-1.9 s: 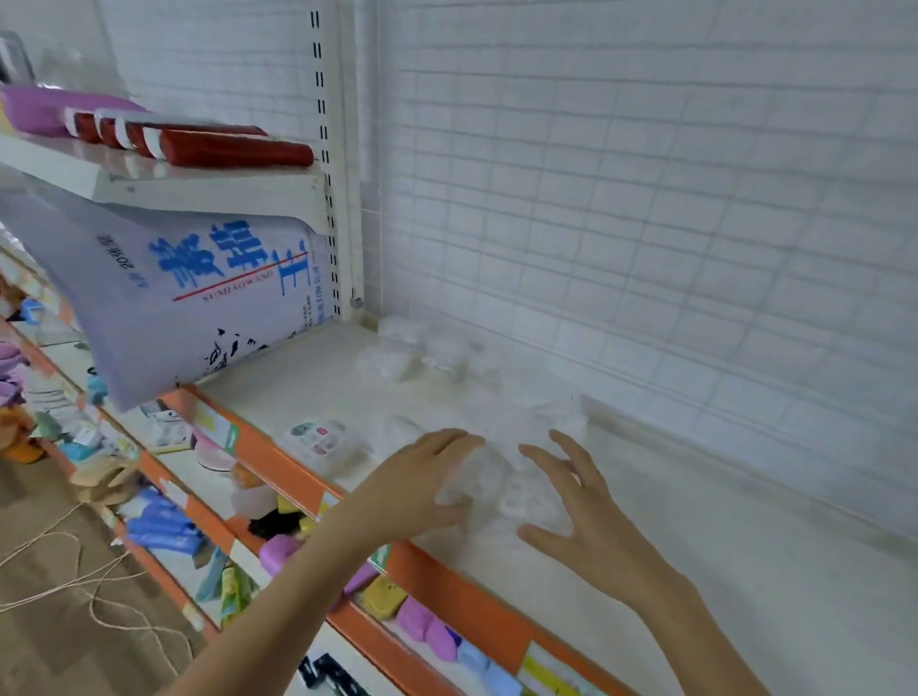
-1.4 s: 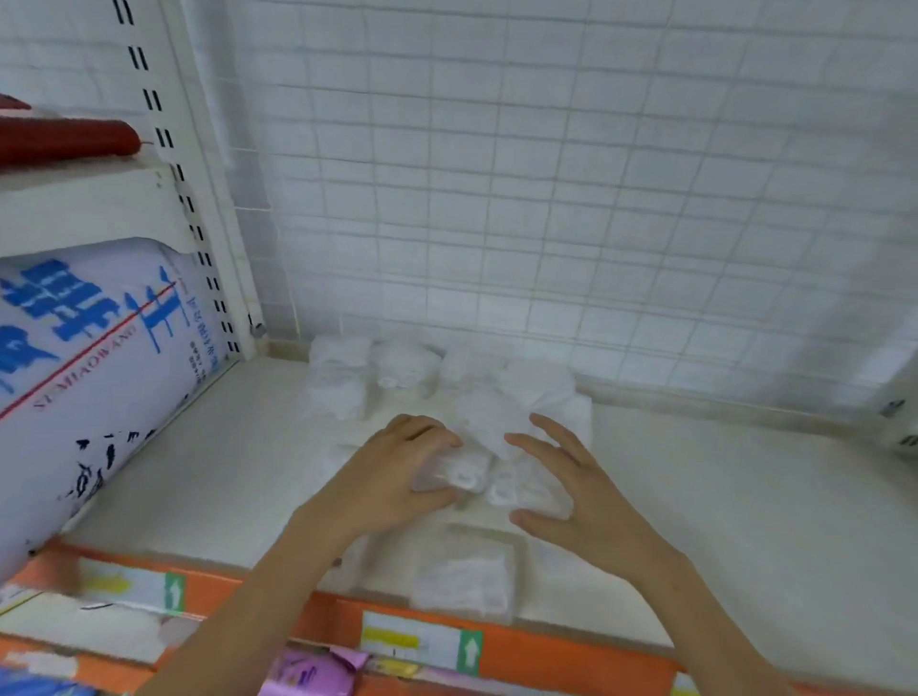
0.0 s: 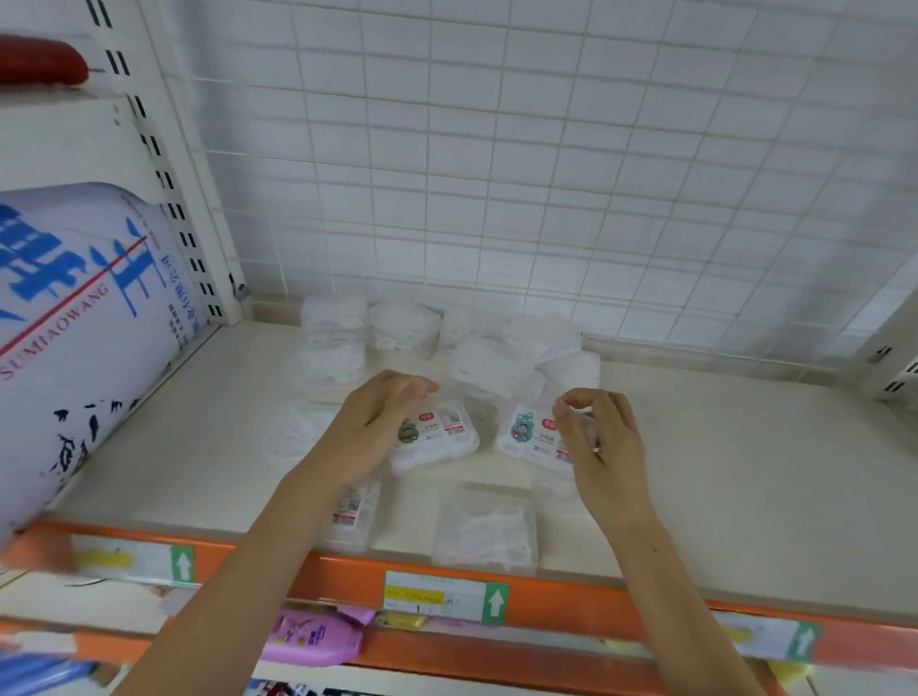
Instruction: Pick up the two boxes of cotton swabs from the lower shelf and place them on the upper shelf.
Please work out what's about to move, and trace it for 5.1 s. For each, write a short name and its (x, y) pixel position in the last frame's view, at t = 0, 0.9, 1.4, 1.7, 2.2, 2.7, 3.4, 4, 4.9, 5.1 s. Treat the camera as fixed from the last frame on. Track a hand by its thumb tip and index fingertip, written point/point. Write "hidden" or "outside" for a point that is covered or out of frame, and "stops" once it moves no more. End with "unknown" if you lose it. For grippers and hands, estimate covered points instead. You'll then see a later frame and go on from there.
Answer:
clear cotton swab box: (435, 435) (435, 424) (604, 463) outside outside outside outside outside outside outside
clear cotton swab box: (542, 435) (518, 434) (719, 500) outside outside outside outside outside outside outside
left hand: (426, 386)/(445, 388) (437, 462)/(441, 380) (591, 505)/(610, 410) outside outside outside outside outside outside outside
right hand: (556, 408)/(557, 404) (501, 465)/(519, 395) (694, 536)/(731, 448) outside outside outside outside outside outside outside

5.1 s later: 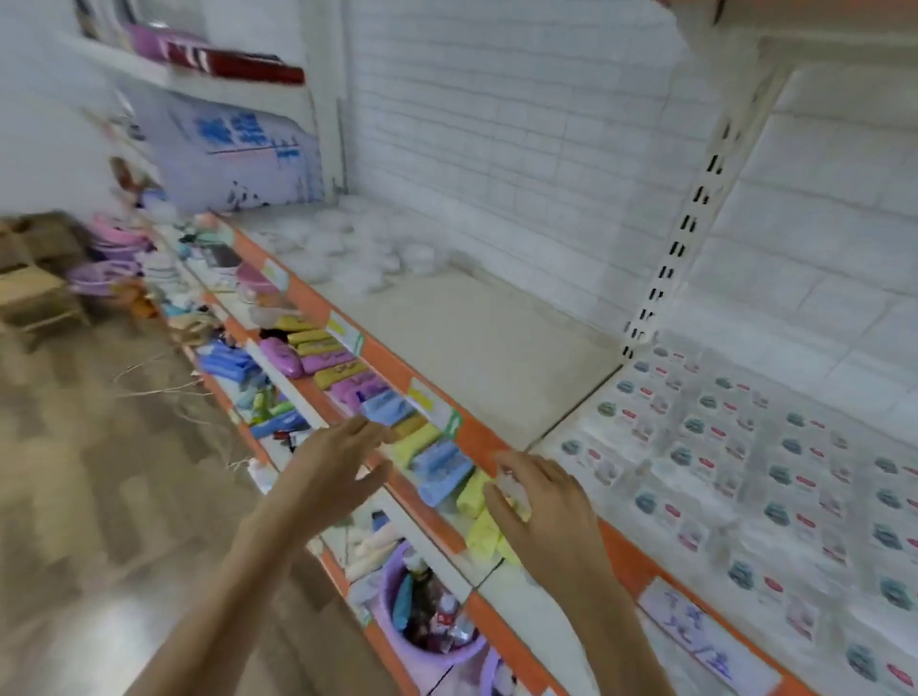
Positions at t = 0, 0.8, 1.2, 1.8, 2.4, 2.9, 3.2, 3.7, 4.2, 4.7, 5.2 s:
clear cotton swab box: hidden hidden hidden (361, 221) (370, 232) (356, 205) (349, 201) (348, 210) (348, 218) (346, 213) (327, 193)
clear cotton swab box: hidden hidden hidden (401, 224) (398, 228) (388, 220) (369, 215) (375, 231) (369, 225) (362, 221) (349, 247)
left hand: (388, 465)/(393, 443) (130, 410)/(140, 387) (178, 329)/(190, 314) (347, 230)/(368, 208) (356, 238)/(387, 212) (347, 208)/(363, 204) (350, 189)/(353, 193) (349, 189)/(355, 201) (337, 229)/(358, 208) (335, 221)/(356, 204) (309, 205)/(341, 182)
right hand: (488, 486)/(485, 468) (206, 388)/(213, 365) (229, 292)/(243, 283) (390, 236)/(409, 209) (382, 234)/(407, 223) (377, 218)/(393, 214) (376, 198)/(381, 211) (374, 225)/(389, 226) (358, 237)/(378, 212) (349, 229)/(376, 209) (338, 262)/(357, 227)

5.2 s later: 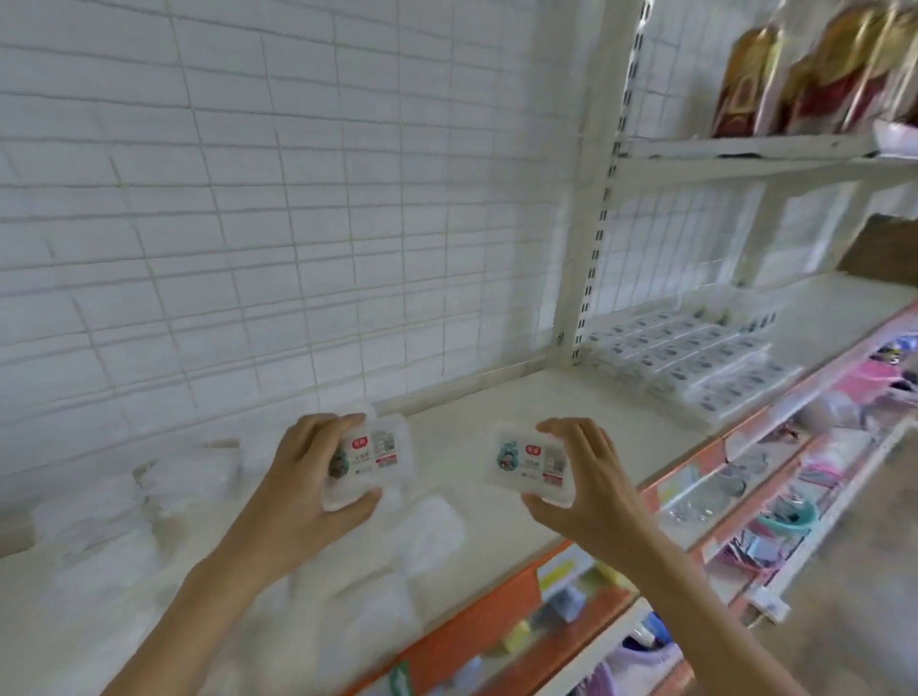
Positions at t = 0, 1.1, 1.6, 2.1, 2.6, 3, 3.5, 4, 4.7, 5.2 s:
clear cotton swab box: (370, 455) outside (895, 403) (798, 361) (806, 357) (801, 355) (805, 354) (828, 348) hidden hidden
clear cotton swab box: (532, 462) outside outside (842, 345) (792, 354) (787, 356) (797, 352) (836, 325) hidden hidden
left hand: (380, 499)/(373, 418) outside/(902, 520) outside/(857, 389) (801, 380)/(753, 364) (791, 376)/(760, 349) (788, 380)/(755, 351) (790, 377)/(755, 351) (820, 377)/(789, 374) outside outside
right hand: (523, 498)/(538, 428) outside outside (847, 359)/(824, 327) (797, 369)/(774, 342) (794, 371)/(769, 344) (801, 369)/(780, 343) (851, 356)/(817, 348) (913, 559)/(888, 562) outside

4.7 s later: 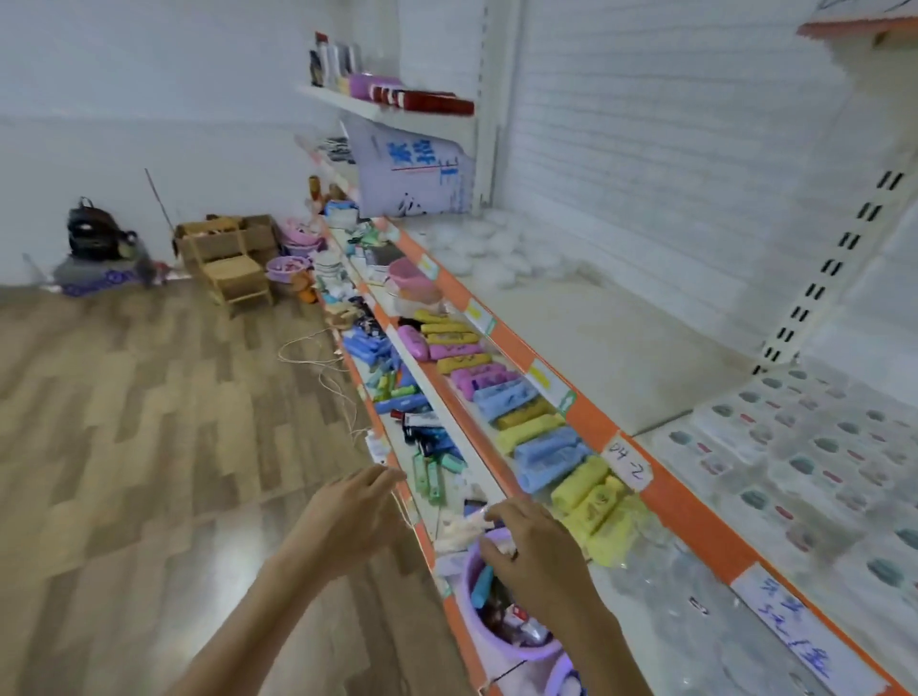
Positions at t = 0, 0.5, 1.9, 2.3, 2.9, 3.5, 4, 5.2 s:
clear cotton swab box: hidden hidden (545, 229) (553, 246) (542, 245) (549, 234) (545, 250) (543, 250)
left hand: (400, 513)/(408, 478) (326, 384)/(336, 364) (516, 220)/(527, 213) (526, 245)/(542, 233) (517, 227)/(526, 222) (521, 234)/(530, 217) (506, 232)/(533, 227) (513, 244)/(532, 222)
right hand: (477, 531)/(477, 509) (385, 383)/(387, 373) (551, 228)/(555, 222) (549, 243)/(566, 243) (536, 249)/(544, 241) (565, 227)/(555, 234) (561, 239)/(565, 242) (526, 257)/(555, 243)

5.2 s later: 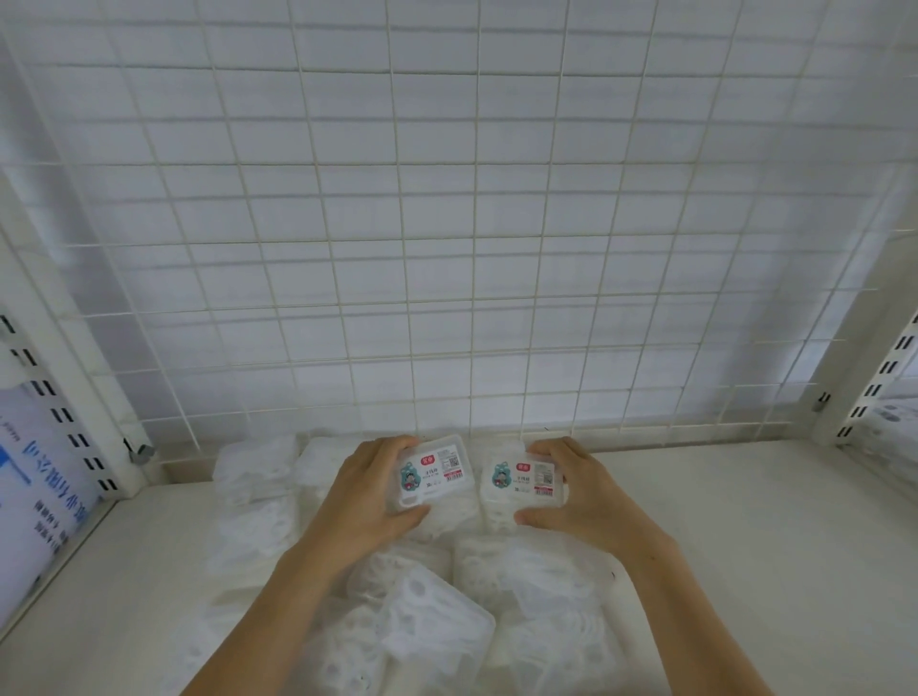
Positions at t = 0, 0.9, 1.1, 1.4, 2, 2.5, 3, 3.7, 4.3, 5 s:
clear cotton swab box: (433, 471) (704, 660) outside hidden hidden outside outside outside outside outside
clear cotton swab box: (522, 478) outside outside hidden hidden hidden outside outside outside outside
left hand: (429, 509)/(417, 438) outside/(689, 571) outside unknown
right hand: (513, 519)/(522, 450) outside outside unknown

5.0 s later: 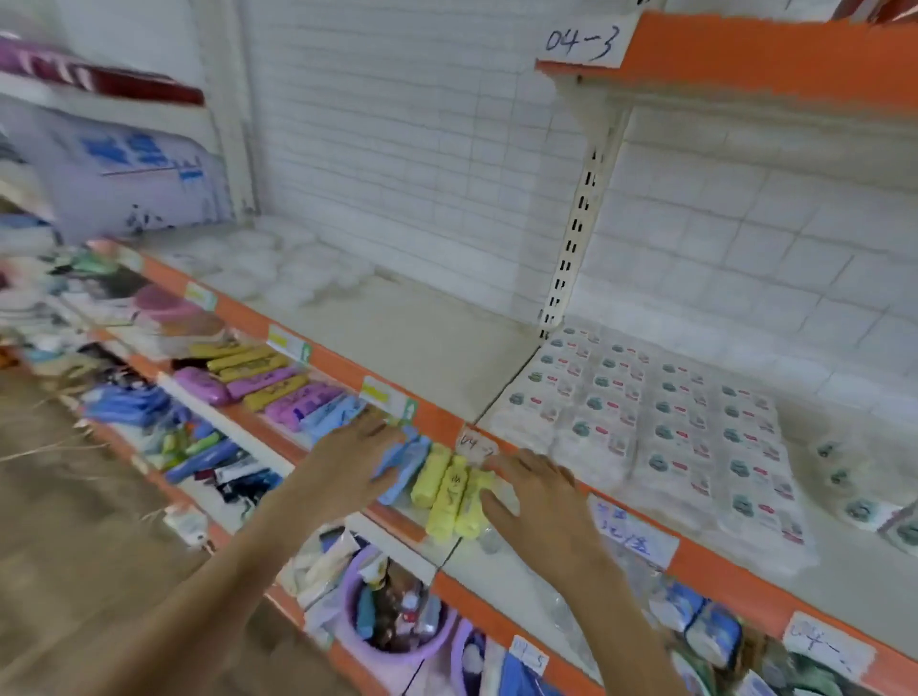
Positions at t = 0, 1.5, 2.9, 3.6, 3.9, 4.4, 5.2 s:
clear cotton swab box: hidden hidden (248, 240) (217, 237) (220, 241) (212, 224) (182, 352)
clear cotton swab box: hidden hidden (239, 247) (236, 250) (234, 251) (237, 235) (140, 422)
left hand: (403, 463)/(402, 438) (110, 283)/(124, 272) (237, 246)/(253, 233) (211, 232)/(220, 227) (212, 248)/(223, 229) (201, 236)/(212, 211) (158, 358)/(210, 340)
right hand: (484, 493)/(479, 482) (181, 270)/(178, 260) (231, 246)/(248, 240) (224, 245)/(248, 240) (218, 258)/(245, 242) (229, 247)/(246, 221) (127, 439)/(162, 396)

